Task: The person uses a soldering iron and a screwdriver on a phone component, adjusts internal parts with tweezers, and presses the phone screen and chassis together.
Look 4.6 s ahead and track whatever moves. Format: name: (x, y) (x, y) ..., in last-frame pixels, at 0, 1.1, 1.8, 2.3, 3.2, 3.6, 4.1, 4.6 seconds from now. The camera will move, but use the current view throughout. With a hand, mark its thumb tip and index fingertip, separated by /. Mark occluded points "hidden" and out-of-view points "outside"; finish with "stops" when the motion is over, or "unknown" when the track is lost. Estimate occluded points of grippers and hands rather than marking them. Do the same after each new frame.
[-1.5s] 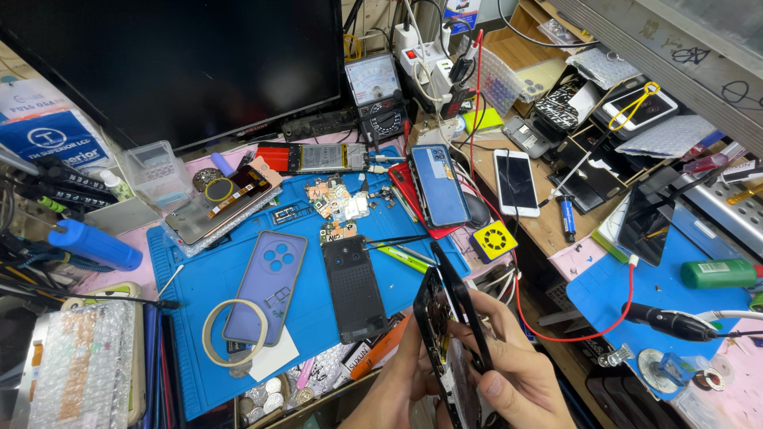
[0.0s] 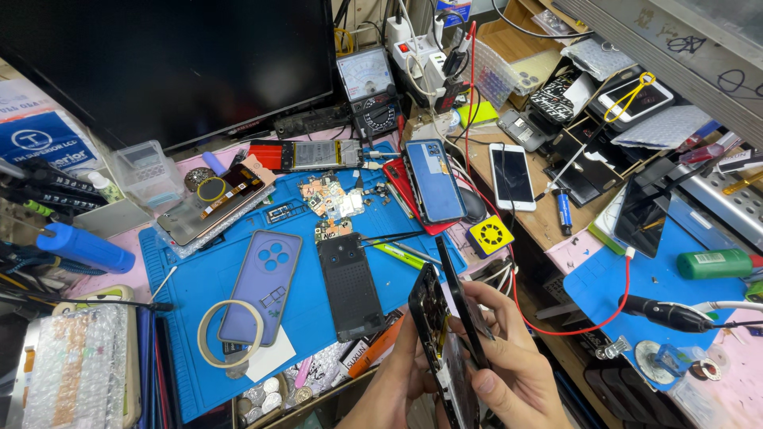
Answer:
left hand: (403, 315)/(448, 311) (432, 356)/(436, 296) (416, 320)/(442, 303) (409, 311)/(441, 313) (414, 320)/(445, 309) (416, 313)/(447, 316) (447, 368)/(440, 290) (472, 415)/(429, 287)
right hand: (485, 375)/(448, 335) (479, 379)/(449, 334) (480, 387)/(446, 337) (477, 390)/(447, 339) (487, 379)/(452, 330) (481, 380)/(446, 338) (469, 383)/(442, 338) (474, 377)/(457, 323)

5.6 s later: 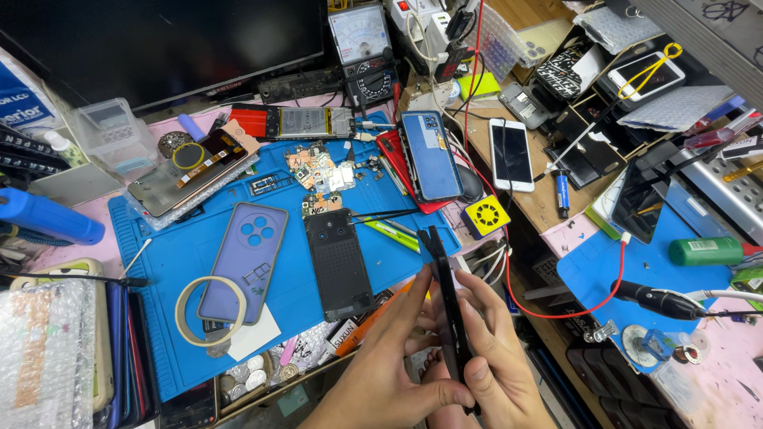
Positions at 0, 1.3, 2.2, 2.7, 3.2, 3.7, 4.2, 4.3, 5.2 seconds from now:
black smartphone with exposed internals: (444, 322) (438, 284) (453, 317) (457, 333) (489, 361) (497, 350) (503, 352) (514, 353) (522, 355)
black phone chassis frame: (453, 316) (446, 276) (455, 304) (461, 327) (494, 357) (502, 346) (512, 340) (527, 335) (525, 345)
left hand: (474, 398)/(423, 261) (466, 344)/(436, 275) (414, 307)/(421, 275) (448, 360)/(466, 295) (476, 387)/(502, 343) (477, 363)/(499, 332) (492, 389)/(515, 331) (506, 365)/(535, 334) (486, 355)/(497, 333)
right hand: (475, 361)/(458, 303) (461, 314)/(485, 286) (490, 344)/(499, 321) (499, 346)/(502, 328) (476, 371)/(516, 340) (490, 361)/(527, 330) (494, 359)/(524, 334) (493, 362)/(526, 340) (540, 374)/(561, 342)

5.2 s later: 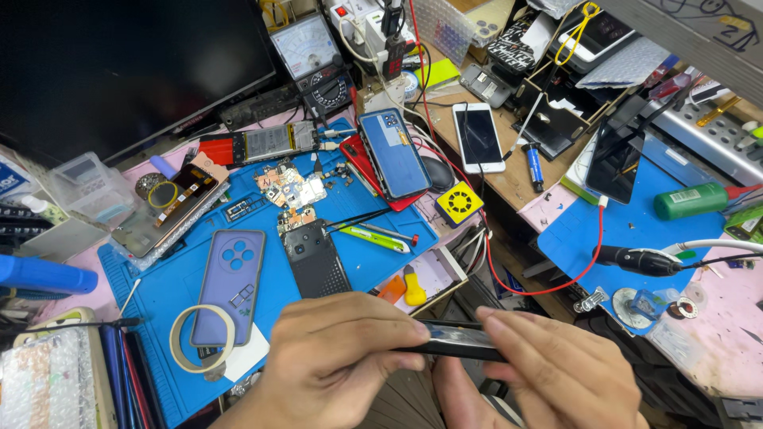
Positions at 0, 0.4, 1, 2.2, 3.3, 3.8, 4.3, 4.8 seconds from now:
black smartphone with exposed internals: (455, 347) (456, 347) (439, 335) (484, 273) (486, 290) (503, 284) stops
black phone chassis frame: (458, 336) (458, 339) (442, 331) (498, 273) (496, 291) (525, 288) (530, 292) (534, 292)
left hand: (414, 353)/(415, 331) (405, 355)/(401, 327) (399, 338)/(402, 314) (497, 330)/(469, 236) (481, 343)/(485, 242) (519, 336)/(502, 235) (517, 344)/(503, 244) (518, 344)/(507, 243)
right hand: (487, 360)/(496, 327) (521, 369)/(509, 324) (505, 380)/(475, 321) (502, 352)/(506, 278) (467, 368)/(497, 277) (531, 356)/(534, 271) (534, 319)/(526, 253) (537, 322)/(532, 253)

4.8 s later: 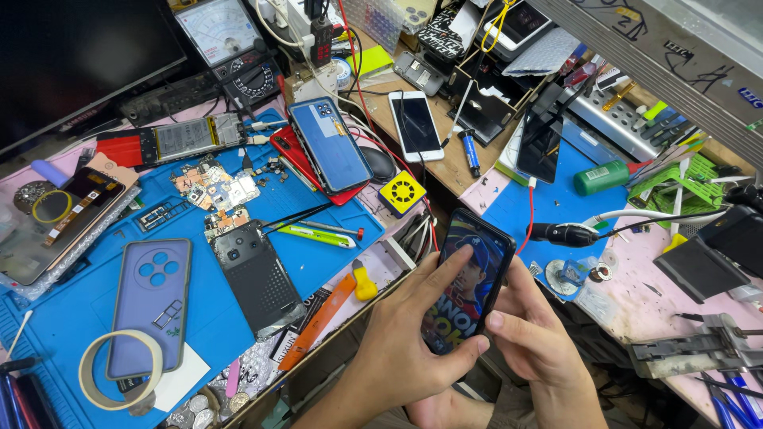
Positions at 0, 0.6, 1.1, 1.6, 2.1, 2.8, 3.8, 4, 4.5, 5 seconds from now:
black smartphone with exposed internals: (465, 284) (468, 288) (463, 284) (421, 255) (415, 256) (412, 258) (418, 269) (423, 280) (367, 293) (300, 314)
black phone chassis frame: (490, 290) (493, 293) (487, 289) (433, 253) (428, 253) (434, 258) (441, 265) (445, 281) (386, 294) (320, 314)
left hand: (480, 346)/(463, 244) (483, 352)/(465, 250) (481, 346)/(460, 246) (447, 289)/(398, 209) (447, 291)/(388, 212) (447, 325)/(395, 226) (448, 339)/(405, 238) (446, 351)/(410, 248) (393, 362)/(354, 265) (319, 385)/(289, 283)
right hand: (494, 319)/(483, 247) (493, 322)/(481, 242) (491, 319)/(473, 244) (457, 348)/(455, 300) (456, 333)/(453, 294) (442, 305)/(444, 267) (444, 285)/(452, 241) (444, 276)/(443, 215) (386, 260)/(378, 241) (323, 281)/(299, 256)

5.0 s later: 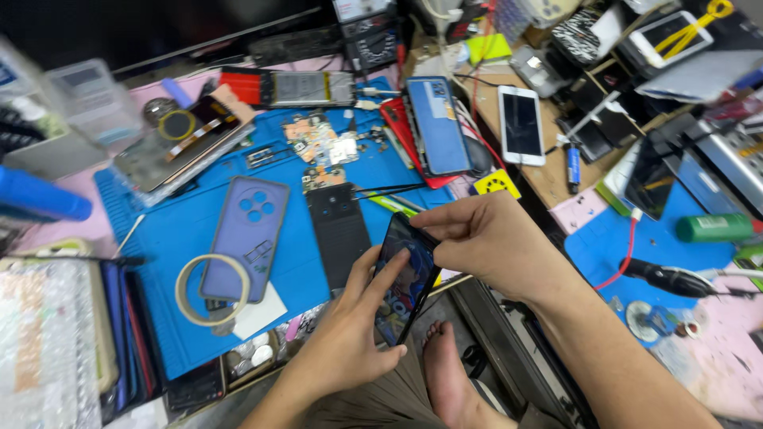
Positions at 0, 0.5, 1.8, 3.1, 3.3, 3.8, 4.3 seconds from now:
black smartphone with exposed internals: (404, 281) (350, 267) (265, 254) (305, 281) (309, 281) stops
black phone chassis frame: (423, 286) (379, 265) (330, 223) (337, 246) (342, 244) stops
left hand: (403, 353)/(399, 249) (376, 342)/(334, 228) (302, 293)/(255, 218) (328, 293)/(286, 230) (335, 291)/(289, 227) (340, 291)/(294, 222) (342, 289)/(290, 220)
right hand: (437, 256)/(414, 225) (354, 214)/(342, 199) (325, 306)/(318, 249) (327, 267)/(315, 238) (327, 268)/(322, 256) (334, 258)/(321, 232) (336, 258)/(326, 230)

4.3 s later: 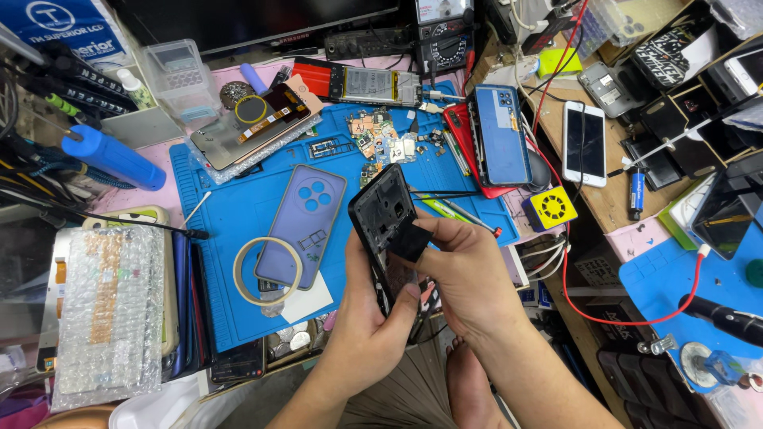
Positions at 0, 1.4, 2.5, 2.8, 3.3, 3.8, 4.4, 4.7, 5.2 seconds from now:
black smartphone with exposed internals: (387, 276) (396, 256) (576, 321) (574, 321) (574, 318) (570, 314) (567, 314) (572, 315) (572, 331)
black phone chassis frame: (392, 242) (379, 221) stops
left hand: (413, 286)/(371, 213) (419, 294)/(378, 214) (619, 415)/(538, 254) (617, 413)/(536, 258) (616, 406)/(530, 251) (608, 401)/(524, 249) (596, 389)/(527, 252) (610, 394)/(524, 248) (618, 409)/(541, 253)
right hand: (406, 255)/(398, 226) (444, 273)/(435, 261) (593, 375)/(592, 375) (590, 370)/(591, 372) (591, 369)/(593, 369) (587, 366)/(585, 359) (584, 364)/(587, 363) (589, 367)/(586, 363) (603, 367)/(591, 351)

